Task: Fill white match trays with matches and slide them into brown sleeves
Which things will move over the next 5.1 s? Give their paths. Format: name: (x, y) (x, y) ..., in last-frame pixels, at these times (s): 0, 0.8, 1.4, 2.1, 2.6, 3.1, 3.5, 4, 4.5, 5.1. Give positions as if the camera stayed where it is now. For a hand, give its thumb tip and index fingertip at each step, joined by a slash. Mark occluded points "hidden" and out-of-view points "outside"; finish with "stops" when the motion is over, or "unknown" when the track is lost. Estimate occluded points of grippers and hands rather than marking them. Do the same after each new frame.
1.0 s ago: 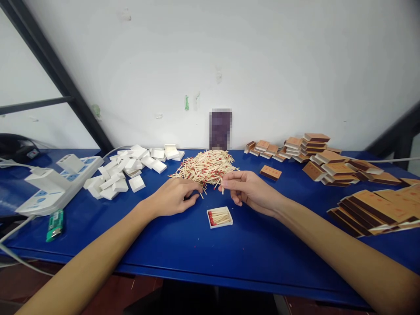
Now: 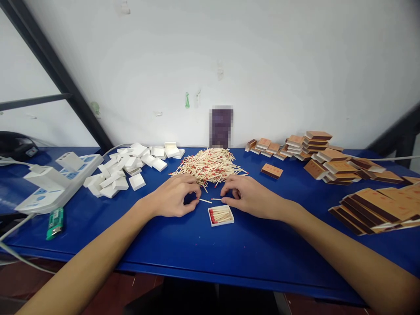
bunch of red-tipped matches: hidden (211, 195) (214, 198) (214, 198) (213, 198) (211, 199) (214, 206) (217, 202) stops
left hand: (196, 201)/(197, 200) (210, 201)/(208, 195) (206, 198)/(206, 199) (205, 197)/(204, 200) (190, 192)/(193, 190) (193, 190)/(194, 191) (195, 192)/(195, 193) (200, 192)/(201, 194) (200, 185)/(201, 187) (205, 178)/(204, 180)
right hand: (223, 198)/(222, 200) (219, 196)/(219, 201) (225, 185)/(216, 185) (221, 184)/(218, 187) (218, 192)/(215, 196) (214, 200)/(213, 203) (219, 205)/(216, 210) (226, 183)/(227, 190) (227, 194)/(227, 200) (216, 190)/(214, 190)

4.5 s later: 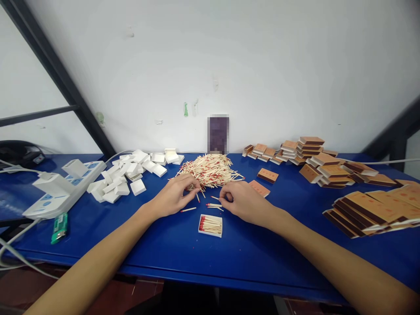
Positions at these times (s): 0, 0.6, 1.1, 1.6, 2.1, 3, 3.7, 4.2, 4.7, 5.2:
bunch of red-tipped matches: (215, 206) (215, 206) (215, 206) (215, 206) (214, 205) (213, 204) (215, 203) (212, 202) (213, 203) (211, 220)
left hand: (198, 190)/(199, 192) (202, 183)/(202, 185) (205, 186)/(206, 190) (203, 188)/(205, 189) (205, 193)/(213, 190) (204, 207)/(199, 206) (208, 207)/(210, 202) (207, 204)/(206, 204) (207, 205)/(206, 205) (200, 207)/(202, 208)
right hand: (224, 199)/(224, 204) (213, 194)/(211, 195) (212, 191)/(212, 195) (226, 196)/(226, 200) (220, 199)/(219, 204) (215, 199)/(216, 201) (214, 205)/(215, 206) (212, 204)/(211, 206) (213, 204)/(214, 209) (212, 220)/(218, 225)

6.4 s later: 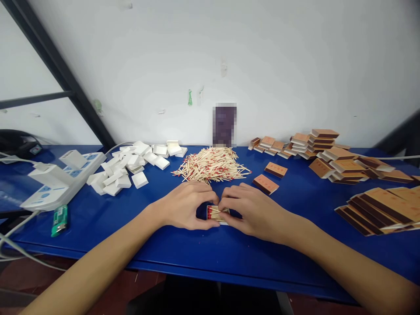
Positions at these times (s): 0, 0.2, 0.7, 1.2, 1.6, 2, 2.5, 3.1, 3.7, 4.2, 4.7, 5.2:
white match tray: (217, 214) (219, 213) (219, 211) (217, 200) (217, 200) (217, 201) (219, 202) (219, 203) (215, 200) hidden hidden hidden
brown matchbox sleeve: (266, 185) (266, 185) (264, 181) (250, 203) (241, 203) (239, 202) (239, 201) (236, 203) (230, 200) (227, 205) (228, 209) (237, 209)
left hand: (219, 226)/(215, 208) (219, 221)/(216, 209) (219, 220)/(229, 211) (215, 208)/(219, 194) (215, 209)/(218, 197) (215, 212)/(222, 196) (215, 213)/(226, 200) (219, 214)/(221, 200) (220, 217)/(225, 194) (220, 225)/(225, 199) (215, 216)/(219, 199) (216, 213)/(218, 196)
right hand: (222, 213)/(223, 216) (226, 205)/(227, 207) (257, 184)/(266, 183) (255, 210)/(251, 201) (247, 211)/(238, 202) (243, 208)/(238, 201) (241, 210)/(240, 202) (237, 211)/(235, 203) (230, 210)/(230, 201) (228, 213)/(231, 208) (231, 217)/(228, 213) (233, 220)/(221, 209)

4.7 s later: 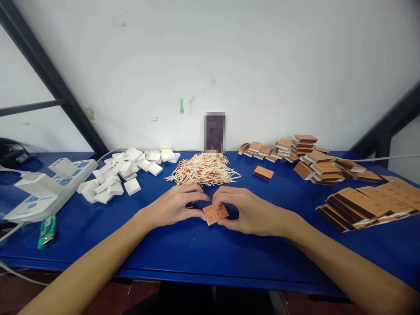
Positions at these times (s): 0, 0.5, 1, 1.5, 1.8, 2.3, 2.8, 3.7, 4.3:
brown matchbox sleeve: (215, 213) (220, 212) (310, 230) (331, 221) stops
brown matchbox sleeve: (263, 173) (263, 173) (263, 173) (263, 173) (262, 171) (261, 178) (261, 186) stops
white match tray: hidden hidden hidden hidden hidden (154, 170) (175, 199) (214, 236) (214, 236)
left hand: (207, 220)/(210, 203) (207, 217)/(209, 200) (202, 202)/(205, 202) (193, 187)/(186, 192) (169, 172)/(169, 169) (154, 174)/(158, 167) (182, 207)/(177, 208) (198, 208)/(191, 209) (199, 209)/(197, 211)
right hand: (222, 220)/(219, 217) (223, 223)/(212, 213) (308, 229)/(302, 226) (314, 233)/(311, 230) (261, 186)/(255, 178) (247, 183)/(248, 183) (200, 205)/(199, 204) (214, 204)/(214, 208) (212, 200)/(213, 205)

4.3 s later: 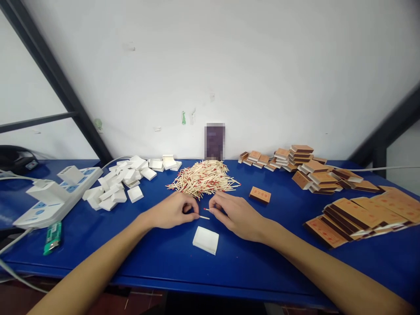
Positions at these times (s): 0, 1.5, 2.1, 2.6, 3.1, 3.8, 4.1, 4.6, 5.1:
left hand: (199, 217)/(197, 219) (206, 206)/(206, 206) (189, 195)/(184, 203) (189, 199)/(193, 200) (194, 205)/(196, 207) (191, 208)/(197, 207) (189, 203)/(193, 206) (191, 199)/(180, 210) (198, 208)/(207, 205)
right hand: (212, 209)/(213, 213) (213, 229)/(214, 225) (213, 207)/(212, 212) (213, 212)/(212, 214) (212, 215)/(212, 218) (200, 210)/(203, 210) (207, 205)/(206, 209) (225, 212)/(229, 218) (226, 208)/(213, 211)

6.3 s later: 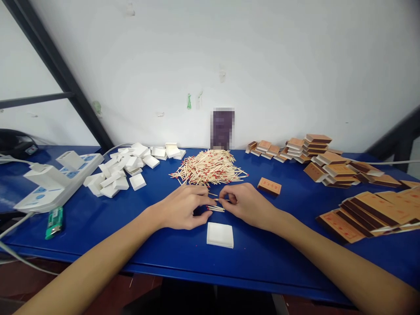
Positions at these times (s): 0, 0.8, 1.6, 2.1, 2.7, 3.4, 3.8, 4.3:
few red-tipped matches: hidden hidden hidden (200, 190) (202, 192) (207, 200) (219, 203) (219, 203)
red-tipped match: hidden hidden hidden hidden hidden (197, 201) (202, 200) (215, 193)
left hand: (210, 212)/(216, 208) (204, 210)/(203, 207) (188, 188)/(186, 189) (190, 195)/(191, 194) (189, 196)/(194, 197) (192, 200)/(195, 202) (198, 199)/(199, 201) (212, 194)/(212, 196)
right hand: (221, 201)/(221, 204) (220, 210)/(219, 214) (216, 197)/(214, 195) (211, 193)/(208, 193) (211, 192)/(208, 194) (217, 199)/(217, 202) (229, 194)/(229, 197) (239, 190)/(237, 191)

